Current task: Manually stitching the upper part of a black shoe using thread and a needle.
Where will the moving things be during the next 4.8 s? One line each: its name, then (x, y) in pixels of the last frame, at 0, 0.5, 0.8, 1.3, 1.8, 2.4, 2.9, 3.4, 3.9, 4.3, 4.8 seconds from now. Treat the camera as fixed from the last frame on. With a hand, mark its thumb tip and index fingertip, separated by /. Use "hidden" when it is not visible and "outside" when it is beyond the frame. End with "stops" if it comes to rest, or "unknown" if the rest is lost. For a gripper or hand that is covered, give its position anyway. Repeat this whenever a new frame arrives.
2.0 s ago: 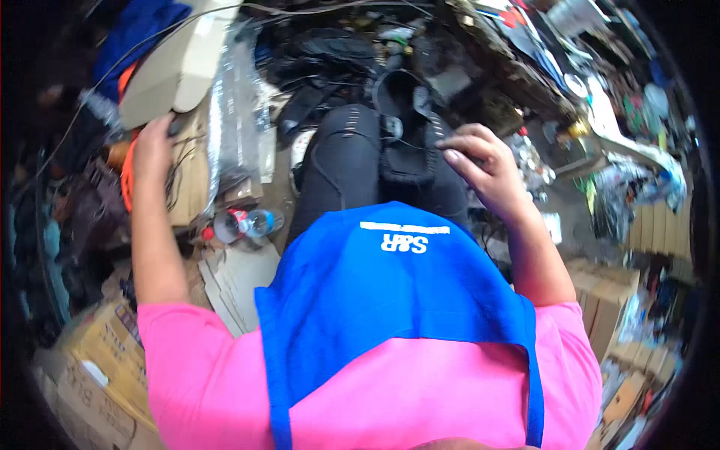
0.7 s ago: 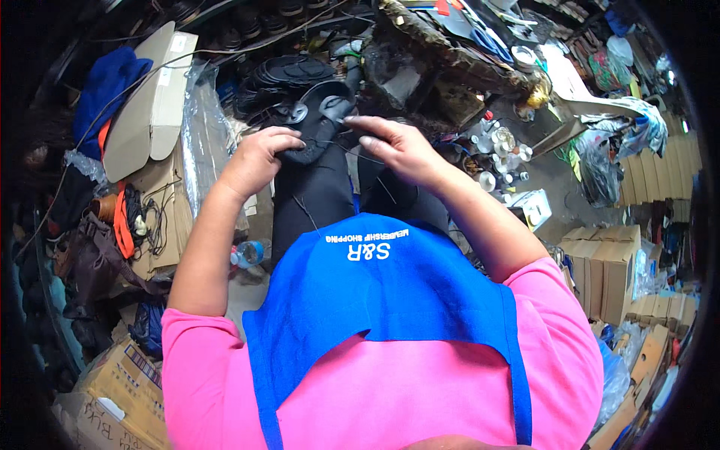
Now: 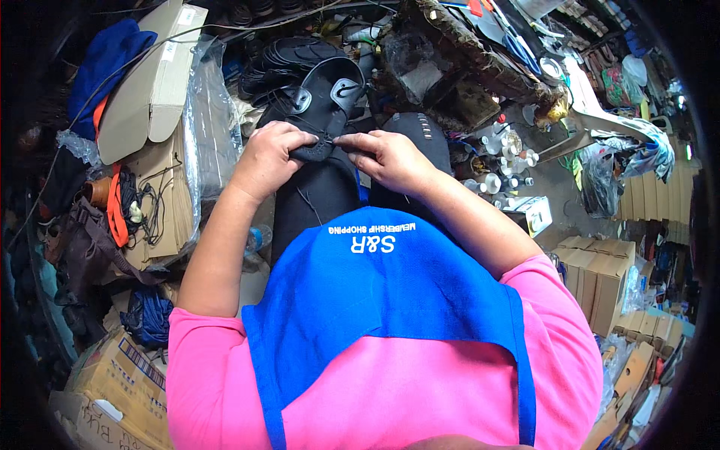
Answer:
black leather shoe: (323, 110) (325, 111) (325, 111) (325, 108) (323, 109) (318, 106) (317, 105) (308, 103) (304, 104) (309, 105) (310, 104)
dark-handled awl: (344, 145) (329, 151) (335, 150) (342, 150) (339, 149) (331, 148) (325, 149) (318, 150) (338, 150) (331, 153) (331, 153)
left hand: (300, 157)/(312, 139) (293, 162)/(309, 151) (289, 157)/(307, 147) (287, 164)/(308, 145) (289, 163)/(307, 146) (288, 160)/(302, 141) (283, 162)/(301, 146) (281, 161)/(296, 147) (280, 166)/(295, 146) (284, 167)/(300, 147) (286, 165)/(301, 145)
right hand: (354, 158)/(341, 141) (345, 159)/(331, 152) (352, 163)/(337, 149) (350, 164)/(338, 149) (347, 162)/(334, 150) (342, 163)/(327, 144) (340, 156)/(329, 150) (321, 159)/(313, 154) (347, 154)/(333, 152) (336, 163)/(326, 149) (340, 164)/(330, 148)

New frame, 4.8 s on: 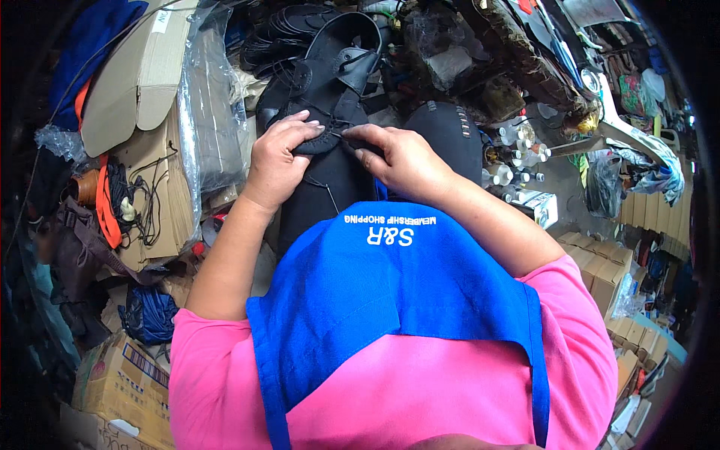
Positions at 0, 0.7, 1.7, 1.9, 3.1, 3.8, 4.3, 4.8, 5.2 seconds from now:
dark-handled awl: (352, 142) (347, 137) (355, 137) (372, 124) (352, 121) (347, 109) (350, 121) stops
left hand: (299, 151)/(318, 130) (301, 149)/(318, 127) (297, 149)/(315, 130) (297, 145)/(316, 126) (303, 133)/(320, 117) (294, 138)/(315, 117) (299, 142)/(314, 122) stops
right hand: (363, 155)/(351, 135) (355, 155)/(342, 132) (368, 149)/(352, 131) (382, 140)/(368, 120) (361, 138)/(348, 117) (361, 120)/(342, 112) (362, 134)/(347, 115) (361, 139)/(347, 122) (359, 136)/(347, 121)

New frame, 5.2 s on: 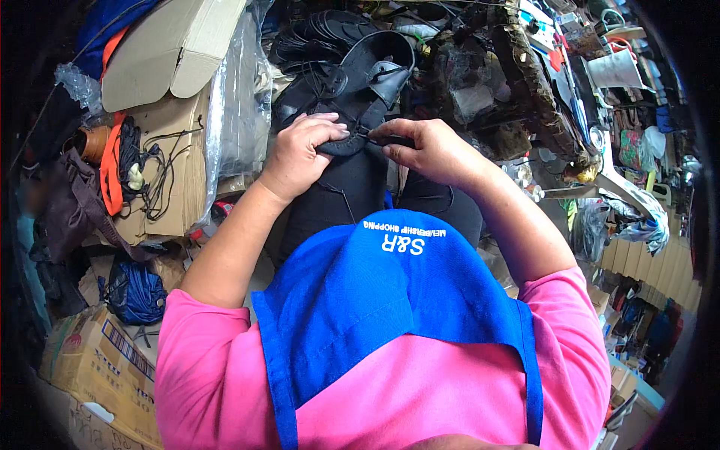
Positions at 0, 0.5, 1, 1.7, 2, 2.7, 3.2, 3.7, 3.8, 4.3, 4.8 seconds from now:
black leather shoe: (362, 92) (360, 91) (358, 91) (343, 88) (330, 89) (299, 63) (308, 92) (431, 138) (436, 142) (428, 152) (429, 155)
dark-handled awl: (382, 139) (378, 140) (369, 138) (352, 144) (388, 149) (155, 124) (168, 116) hidden hidden hidden hidden
black stitching thread: (330, 186) (330, 186) (330, 186) (330, 186) (330, 186) hidden hidden (477, 161) (473, 164) (435, 170) (487, 168)
left hand: (327, 148)/(341, 135) (327, 146)/(341, 132) (321, 148)/(337, 132) (313, 150)/(325, 135) (307, 154)/(317, 137) (298, 162)/(303, 137) (318, 154)/(318, 136) (405, 200)/(417, 193) (412, 204)/(423, 199) (423, 181)/(425, 166) (439, 164)/(446, 143)
right hand: (388, 153)/(377, 137) (382, 155)/(371, 135) (383, 153)/(367, 134) (365, 158)/(352, 136) (404, 155)/(377, 133) (167, 133)/(167, 105) (368, 109)/(362, 82) (541, 170)/(532, 170) (549, 170)/(534, 156) (462, 190)/(465, 183) (550, 178)/(548, 174)

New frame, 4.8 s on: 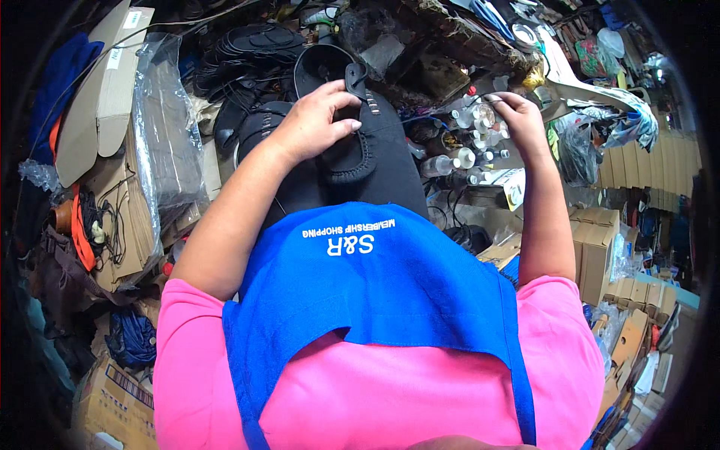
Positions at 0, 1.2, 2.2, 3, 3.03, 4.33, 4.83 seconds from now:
black stitching thread: (428, 116) (373, 133) hidden (379, 139) (382, 133) (387, 141) (393, 138)
left hand: (354, 126)/(356, 103) (361, 131)/(360, 124) (348, 131)/(359, 119) (325, 150)/(327, 134) (318, 148)/(321, 133) (343, 172)/(351, 149) (336, 196)/(358, 152)
right hand: (492, 97)/(490, 94) (394, 133)/(385, 126) (382, 130)/(375, 127) (435, 101)/(418, 111) (451, 96)/(430, 102) (418, 140)/(412, 163) (437, 119)/(426, 125)

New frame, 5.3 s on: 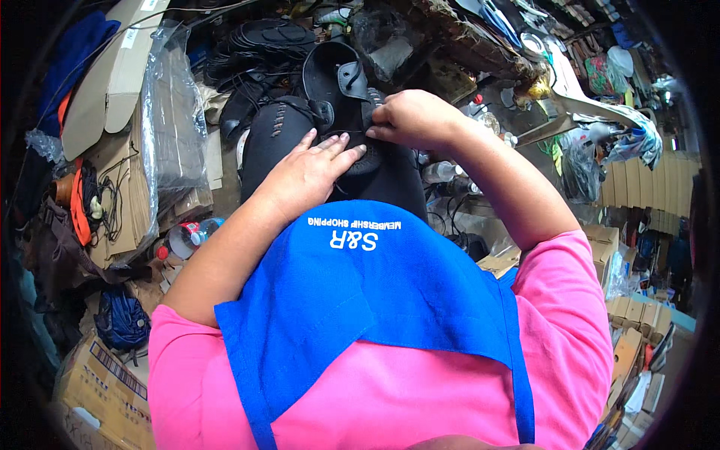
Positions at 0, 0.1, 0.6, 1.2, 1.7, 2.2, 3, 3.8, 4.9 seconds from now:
black stitching thread: (351, 132) (351, 131) (392, 138) (302, 173) (302, 173) (302, 173) (346, 134) (207, 95) (381, 130)
metal sewing needle: (274, 189) (274, 189) (274, 189) (274, 189) (274, 189) (274, 189) (274, 189) (159, 61) (356, 125)
metal sewing needle: hidden hidden (395, 113) (383, 119) (378, 118) (374, 119) (368, 122) (344, 122) (370, 122)
left hand: (326, 178)/(359, 145) (327, 178)/(359, 144) (296, 168)/(334, 137) (356, 108)/(358, 82) (356, 115)/(364, 102) (355, 117)/(362, 105) (332, 146)/(331, 126) (157, 70)/(162, 53) (339, 130)/(347, 123)
right hand: (376, 133)/(387, 126) (378, 136)/(389, 130) (414, 124)/(413, 119) (393, 128)/(384, 118) (390, 125)/(381, 115) (391, 125)/(378, 118) (386, 129)/(374, 120) (391, 145)/(369, 127) (390, 127)/(371, 120)

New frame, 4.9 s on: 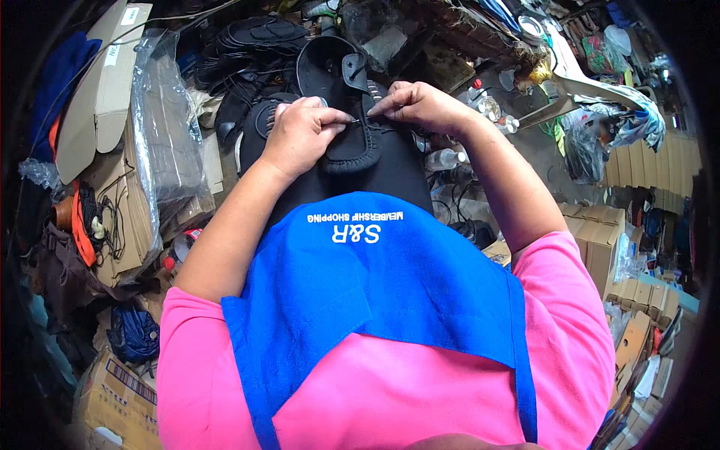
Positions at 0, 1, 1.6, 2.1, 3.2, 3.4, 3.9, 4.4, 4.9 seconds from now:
black stitching thread: (380, 125) (378, 127) (379, 127) (379, 126) (372, 123) (371, 123) (363, 119) (362, 123) (378, 123)
right hand: (390, 120)/(370, 114) (388, 124)/(372, 114) (392, 125)/(374, 114) (393, 124)/(373, 115) (386, 122)/(371, 111) (389, 124)/(373, 110) (379, 123)/(365, 109) (372, 124)/(378, 119) (397, 130)/(401, 125)

